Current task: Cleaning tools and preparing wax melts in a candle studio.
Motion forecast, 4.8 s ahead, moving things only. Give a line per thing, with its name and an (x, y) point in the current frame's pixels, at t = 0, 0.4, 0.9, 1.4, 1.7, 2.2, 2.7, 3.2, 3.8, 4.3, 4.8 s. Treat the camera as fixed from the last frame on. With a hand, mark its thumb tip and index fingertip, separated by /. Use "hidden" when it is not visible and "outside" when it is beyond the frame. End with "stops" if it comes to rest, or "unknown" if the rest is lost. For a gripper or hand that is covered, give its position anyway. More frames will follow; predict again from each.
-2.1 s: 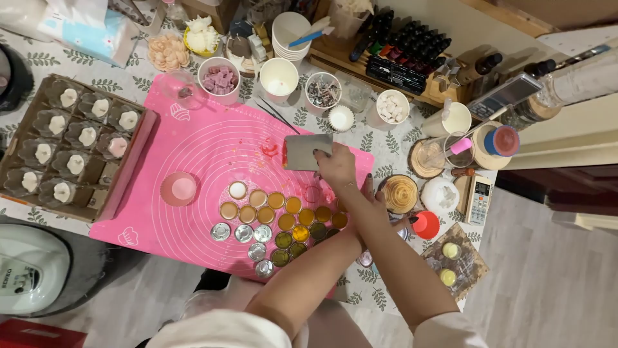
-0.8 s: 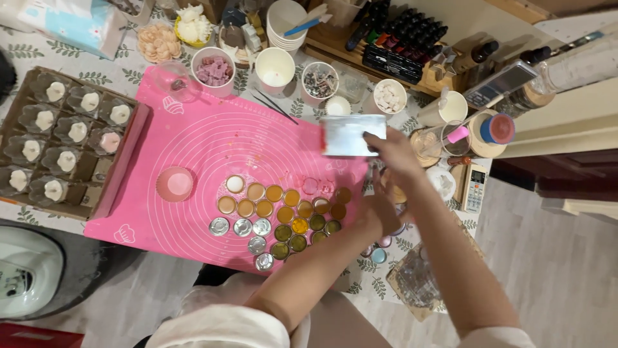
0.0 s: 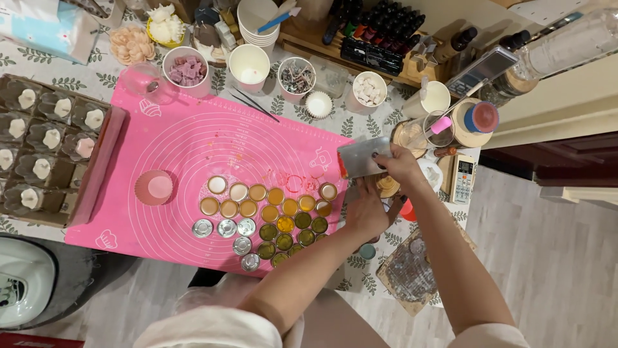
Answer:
metal scraper card: (365, 157) (345, 159) (322, 163) (300, 162) (289, 158) (265, 145) (244, 140) (293, 127) (329, 161) (310, 162) (303, 135)
left hand: (402, 200)/(364, 170) (398, 200)/(370, 177) (390, 210)/(380, 196) (394, 201)/(364, 183) (395, 199)/(361, 179) (389, 190)/(354, 171) (384, 189)/(352, 166) (391, 198)/(365, 170) (392, 202)/(357, 175) (394, 202)/(380, 177) (362, 235)/(360, 231)
right hand: (376, 156)/(373, 153) (355, 157)/(352, 154) (332, 161)/(329, 158) (310, 161)/(308, 157) (299, 157)/(300, 157) (272, 143)/(273, 141) (251, 138)/(253, 137) (304, 125)/(302, 118) (341, 160)/(338, 156) (320, 161)/(317, 157) (320, 139)/(317, 137)

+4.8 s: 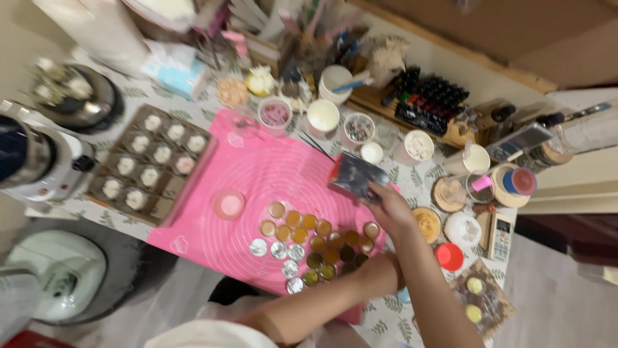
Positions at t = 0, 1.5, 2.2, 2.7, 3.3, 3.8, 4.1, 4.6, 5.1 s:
metal scraper card: (358, 178) (211, 179) (246, 169) (234, 140) (203, 123) (185, 133) (171, 133) (199, 139) (163, 194)
white tissue: hidden hidden (128, 42) (122, 83) (155, 139) (145, 175) (153, 184) (136, 168) (109, 183)
left hand: (400, 281)/(399, 277) (176, 42)/(179, 35) (96, 24)/(90, 16) (90, 66)/(96, 52) (143, 138)/(161, 129) (135, 159)/(154, 151) (130, 160)/(170, 172) (106, 155)/(136, 153) (88, 146)/(134, 158)
right hand: (373, 183)/(370, 181) (202, 211)/(207, 194) (240, 198)/(236, 186) (217, 173)/(215, 151) (196, 158)/(186, 137) (192, 170)/(180, 166) (181, 170)/(166, 164) (200, 176)/(190, 170) (191, 214)/(182, 185)

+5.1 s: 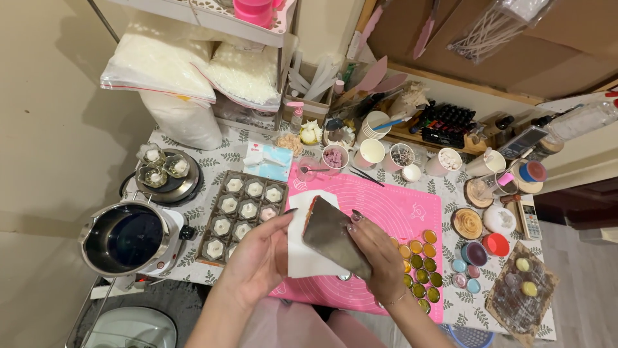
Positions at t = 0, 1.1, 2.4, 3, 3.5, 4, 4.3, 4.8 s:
metal scraper card: (336, 237) (376, 238) (360, 212) (339, 213) (332, 213) (324, 222) stops
white tissue: (304, 238) (302, 216) (277, 217) (288, 231) (291, 221) (282, 212) (292, 216) (283, 213)
left hand: (287, 216)/(312, 217) (275, 206)/(299, 207) (261, 198)/(294, 204) (275, 208)/(288, 204) (291, 220)/(284, 190) (267, 209)/(292, 192) (289, 211)/(289, 185) (295, 215)/(296, 207)
right hand: (357, 247)/(354, 226) (381, 244)/(383, 223) (376, 236)/(357, 234) (355, 238)/(336, 231) (346, 239)/(327, 229) (342, 245)/(332, 248) (342, 239)/(330, 247) (338, 230)/(321, 240)

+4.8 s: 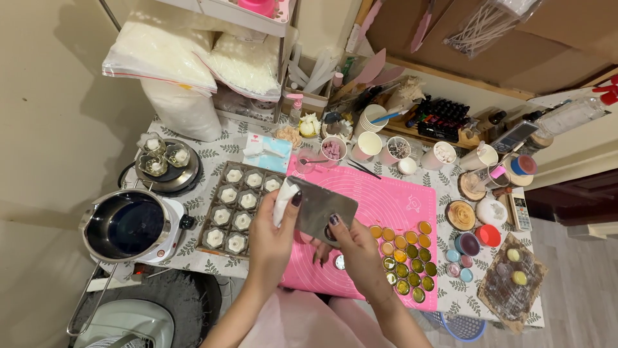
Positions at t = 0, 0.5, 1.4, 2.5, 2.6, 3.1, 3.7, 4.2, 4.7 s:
metal scraper card: (322, 213) (334, 212) (490, 302) outside outside (505, 269) (378, 202) (354, 192) (347, 185)
white tissue: (284, 201) (274, 197) (381, 248) (473, 288) (473, 288) hidden hidden hidden hidden
white tissue: hidden hidden hidden hidden hidden hidden hidden (256, 127) (240, 86)
left hand: (295, 203)/(296, 196) (262, 190)/(273, 182) (371, 253)/(374, 240) (451, 319)/(443, 306) (452, 323)/(445, 312) (449, 247)/(443, 268) (260, 163)/(258, 145) (245, 126)/(241, 119) (232, 95)/(229, 92)
right hand: (337, 219)/(320, 229) (355, 220)/(342, 228) (495, 326)/(489, 312) outside outside (517, 292)/(504, 288) (388, 220)/(378, 222) (364, 211)/(352, 214) (359, 205)/(350, 211)

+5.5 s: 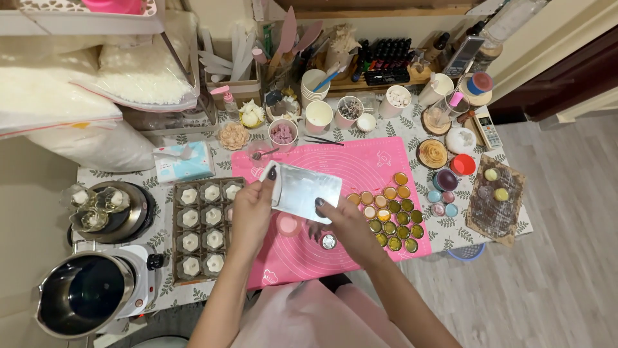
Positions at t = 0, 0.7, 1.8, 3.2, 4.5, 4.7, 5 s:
metal scraper card: (305, 193) (295, 175) (258, 198) (288, 208) (283, 175) (278, 169) (299, 172)
white tissue: (271, 178) (305, 210) (342, 207) (330, 157) (344, 167) (318, 188) (310, 196)
left hand: (272, 179)/(286, 190) (285, 204)/(278, 190) (215, 186)/(269, 170) (253, 186)/(302, 189) (267, 189)/(283, 200) (262, 193)/(275, 208) (285, 199)/(296, 211)
right hand: (319, 202)/(311, 208) (323, 184)/(310, 184) (341, 197)/(333, 206) (338, 155)/(331, 148) (350, 167)/(348, 181) (325, 194)/(316, 197) (307, 204)/(306, 204)

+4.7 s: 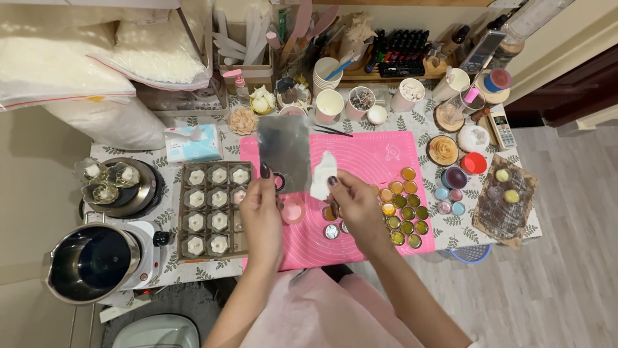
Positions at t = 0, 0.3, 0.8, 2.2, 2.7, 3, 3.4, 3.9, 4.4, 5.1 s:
metal scraper card: (285, 154) (306, 158) (283, 160) (296, 189) (297, 194) (304, 190) (307, 200) (307, 194) (295, 193) (183, 134)
white tissue: (323, 175) (315, 183) (352, 149) (342, 167) (317, 191) (328, 168) (316, 186) (317, 167) (341, 154) (385, 197)
left hand: (268, 177)/(280, 193) (290, 184)/(301, 197) (270, 186)/(284, 192) (264, 185)/(279, 192) (273, 180)/(284, 175) (275, 180)/(289, 179) (282, 184)/(292, 187) (280, 182)/(293, 188) (267, 187)/(278, 190) (170, 135)/(177, 135)
right hand: (330, 182)/(321, 185) (312, 190)/(310, 191) (345, 155)/(343, 169) (356, 149)/(338, 138) (311, 197)/(314, 197) (326, 172)/(325, 190) (315, 190)/(313, 195) (321, 161)/(309, 165) (336, 152)/(329, 167) (386, 199)/(377, 202)

